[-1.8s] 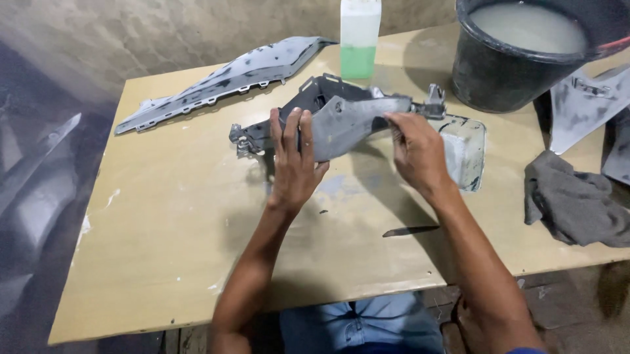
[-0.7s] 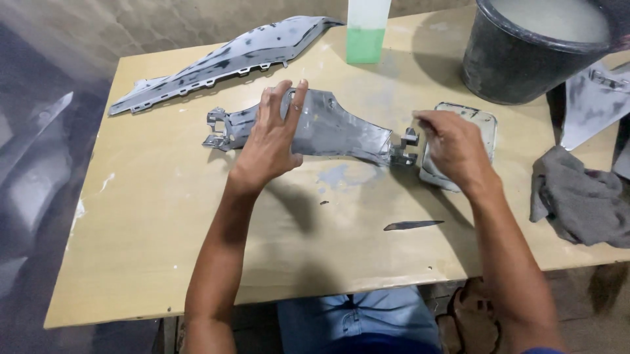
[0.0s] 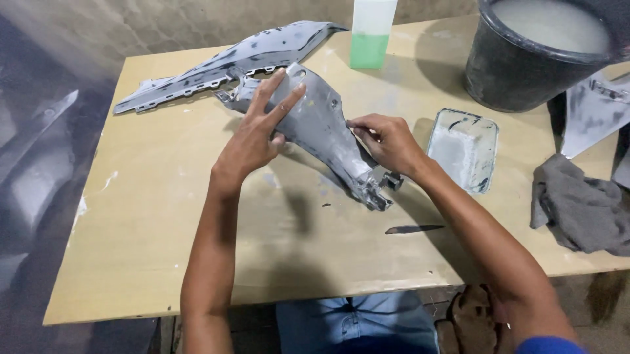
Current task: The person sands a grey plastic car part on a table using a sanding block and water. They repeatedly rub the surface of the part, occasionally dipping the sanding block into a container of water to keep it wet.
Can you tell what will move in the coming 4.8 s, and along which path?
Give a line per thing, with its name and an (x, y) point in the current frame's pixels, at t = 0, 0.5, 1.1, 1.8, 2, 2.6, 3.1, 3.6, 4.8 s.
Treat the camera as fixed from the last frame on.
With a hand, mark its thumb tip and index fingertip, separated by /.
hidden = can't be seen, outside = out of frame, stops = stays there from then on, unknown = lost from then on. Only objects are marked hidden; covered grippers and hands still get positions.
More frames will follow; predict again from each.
grey V-shaped plastic body part: (309, 118) (305, 109) (333, 101) (349, 88) (351, 86) (348, 98) (344, 137) (342, 143) (341, 88)
small dark red sanding pad: (350, 127) (344, 141) (357, 117) (372, 115) (370, 124) (399, 107) (372, 130) (364, 135) (351, 125)
left hand: (278, 133)/(304, 87) (330, 141)/(278, 112) (330, 139)/(306, 84) (326, 174)/(304, 119) (332, 171)/(306, 118) (306, 158)/(299, 110) (300, 161)/(315, 132) (296, 206)/(308, 145) (348, 173)/(319, 137)
right hand: (358, 130)/(350, 124) (349, 146)/(343, 138) (361, 117)/(357, 111) (377, 113)/(375, 106) (374, 121)/(372, 114) (400, 112)/(396, 108) (375, 142)/(368, 135) (369, 147)/(359, 139) (358, 135)/(346, 129)

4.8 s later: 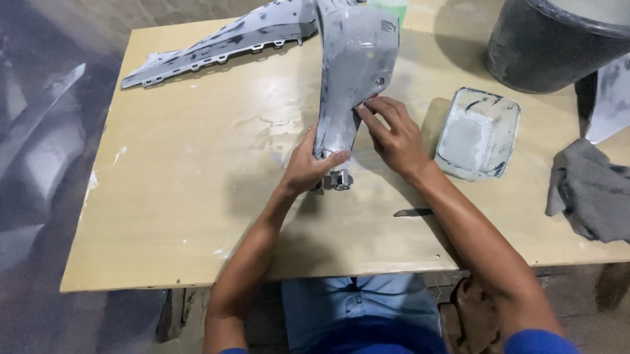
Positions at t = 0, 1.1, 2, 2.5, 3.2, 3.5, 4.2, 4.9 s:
grey V-shaped plastic body part: (352, 64) (343, 68) (349, 58) (347, 64) (342, 61) (340, 61) (331, 83) (322, 91)
small dark red sanding pad: (362, 104) (338, 111) (356, 63) (346, 89) (353, 65) (356, 69) (415, 97) (459, 118)
left hand: (358, 155)/(328, 118) (344, 159)/(310, 112) (339, 162)/(315, 114) (337, 158)/(321, 117) (341, 150)/(322, 117) (340, 147)/(319, 115) (331, 152)/(311, 121) (326, 151)/(305, 122)
right hand: (369, 115)/(358, 108) (347, 124)/(336, 119) (364, 85)/(349, 70) (353, 107)/(346, 100) (365, 91)/(348, 71) (366, 90)/(355, 80) (450, 88)/(438, 79) (469, 129)/(455, 118)

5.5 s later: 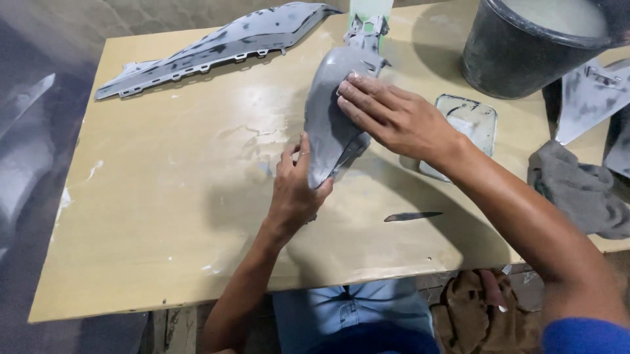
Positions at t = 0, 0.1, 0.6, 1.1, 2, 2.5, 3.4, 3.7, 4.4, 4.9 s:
grey V-shaped plastic body part: (333, 98) (334, 96) (351, 88) (348, 80) stops
small dark red sanding pad: (344, 88) (345, 91) (334, 127) (348, 97) (343, 112) (347, 105) (358, 95) (358, 102) (356, 94) (363, 98)
left hand: (332, 181)/(306, 133) (330, 182)/(306, 133) (339, 172)/(311, 133) (344, 171)/(312, 137) (342, 174)/(312, 138) (342, 173)/(313, 139) stops
right hand: (357, 108)/(340, 102) (358, 112)/(340, 103) (344, 145)/(330, 136) (357, 118)/(344, 104) (359, 138)/(340, 117) (353, 136)/(341, 109) (361, 124)/(353, 96) (364, 130)/(353, 105) (358, 125)/(350, 97) (361, 127)/(357, 97)

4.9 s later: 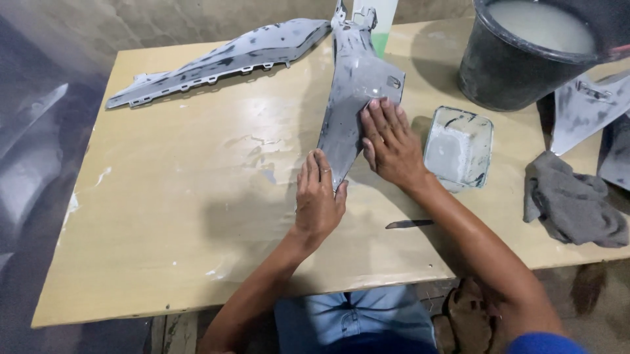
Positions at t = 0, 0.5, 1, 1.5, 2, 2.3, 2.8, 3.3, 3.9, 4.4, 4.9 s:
small dark red sanding pad: (366, 110) (361, 132) (362, 133) (360, 138) (356, 130) (347, 142) (360, 121) (364, 118) (363, 120) (361, 122) (368, 122)
left hand: (346, 184)/(322, 151) (344, 183)/(320, 151) (343, 182)/(319, 149) (342, 183)/(318, 151) (331, 186)/(312, 149) stops
right hand: (364, 138)/(361, 110) (361, 157)/(355, 133) (359, 161)/(355, 136) (360, 165)/(354, 141) (364, 154)/(354, 132) (356, 165)/(343, 146) (369, 146)/(357, 124) (371, 135)/(359, 127) (371, 134)/(361, 127) (370, 132)/(358, 126) (378, 131)/(366, 120)

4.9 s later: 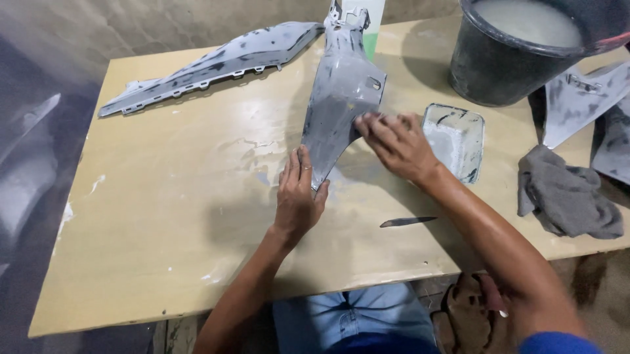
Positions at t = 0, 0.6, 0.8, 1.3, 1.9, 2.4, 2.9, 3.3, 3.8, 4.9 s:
small dark red sanding pad: (359, 123) (356, 125) (349, 132) (353, 112) (338, 154) (352, 131) (335, 153) (336, 150) (330, 162) (328, 163)
right hand: (369, 131)/(357, 121) (366, 131)/(358, 127) (355, 140)/(348, 136) (360, 125)/(349, 117) (344, 161)/(338, 157) (353, 138)/(347, 133) (338, 159)/(332, 158) (337, 160)/(332, 155) (333, 169)/(325, 166) (332, 178)/(323, 169)

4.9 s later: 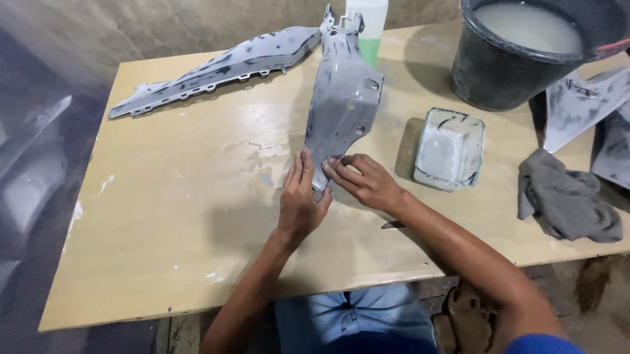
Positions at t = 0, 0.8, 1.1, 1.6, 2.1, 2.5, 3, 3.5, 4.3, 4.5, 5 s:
small dark red sanding pad: (329, 162) (333, 159) (336, 155) (334, 156) (352, 131) (353, 132) (356, 120) (348, 137) (355, 120) (341, 154) (344, 153)
right hand: (332, 178)/(324, 169) (339, 171)/(328, 166) (338, 166)/(331, 160) (337, 166)/(330, 160) (356, 142)/(346, 136) (358, 143)/(348, 137) (364, 133)/(352, 123) (356, 146)/(346, 140) (362, 132)/(350, 123) (343, 166)/(336, 160) (351, 165)/(339, 159)

